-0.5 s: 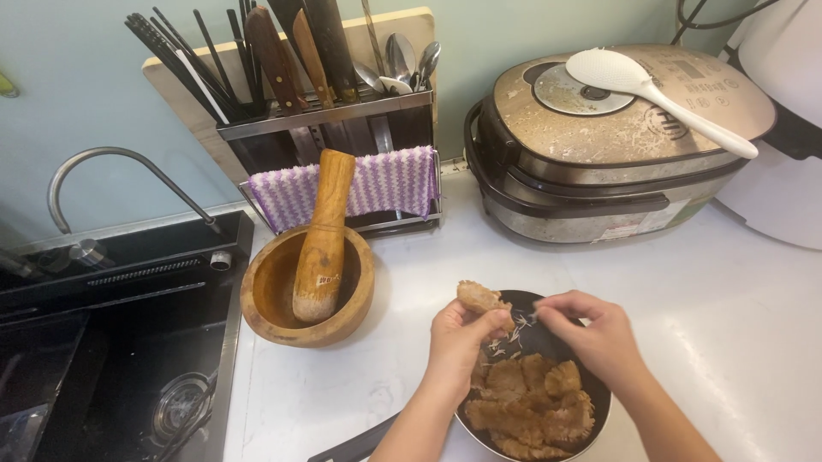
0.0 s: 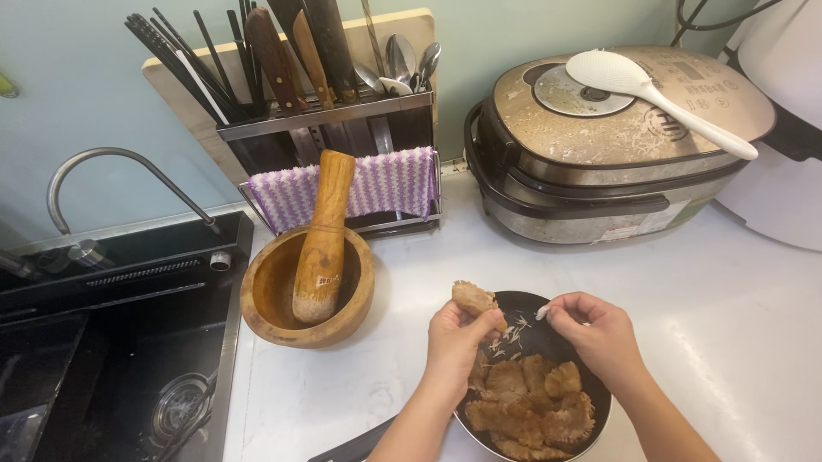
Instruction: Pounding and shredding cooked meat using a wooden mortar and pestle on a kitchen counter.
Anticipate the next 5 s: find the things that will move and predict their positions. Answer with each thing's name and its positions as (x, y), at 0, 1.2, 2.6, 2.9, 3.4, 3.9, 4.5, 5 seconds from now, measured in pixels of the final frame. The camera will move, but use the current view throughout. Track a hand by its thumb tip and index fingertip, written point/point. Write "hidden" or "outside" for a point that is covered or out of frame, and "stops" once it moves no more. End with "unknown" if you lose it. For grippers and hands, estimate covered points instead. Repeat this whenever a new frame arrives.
large piece of cooked meat: (475, 300) (480, 300) (478, 301) (487, 302) (492, 320) hidden hidden hidden
small torn piece of cooked meat: hidden hidden hidden hidden (535, 312) (520, 320) stops
left hand: (496, 316)/(491, 306) (507, 312)/(496, 304) (495, 307)/(490, 304) (502, 325)/(498, 296) (500, 350)/(495, 326) (515, 324)/(516, 329) stops
right hand: (553, 317)/(546, 317) (528, 318)/(526, 314) (532, 325)/(544, 337) (515, 332)/(511, 325) (544, 317)/(538, 316) (529, 324)/(526, 324) (524, 327)/(523, 331) (528, 328)/(523, 330)

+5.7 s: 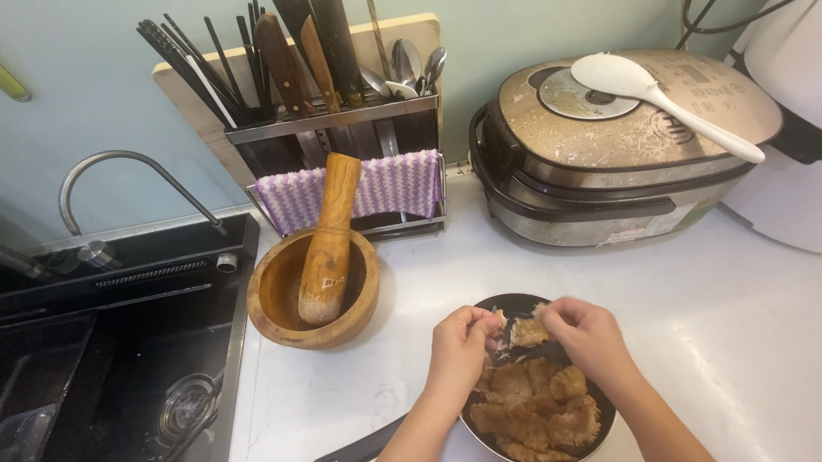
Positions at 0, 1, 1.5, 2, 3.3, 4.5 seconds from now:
small torn piece of cooked meat: (498, 320) (499, 318) (512, 320) (515, 324) (518, 315) hidden
left hand: (492, 323)/(498, 326) (497, 327)/(498, 328) (508, 331)/(507, 334) (512, 336)/(509, 337) (517, 325)/(508, 332) (487, 327)/(487, 317)
right hand: (545, 312)/(541, 329) (536, 320)/(529, 312) (532, 321)/(526, 317) (521, 333)/(522, 334) (527, 325)/(523, 325) (529, 354)/(537, 360)

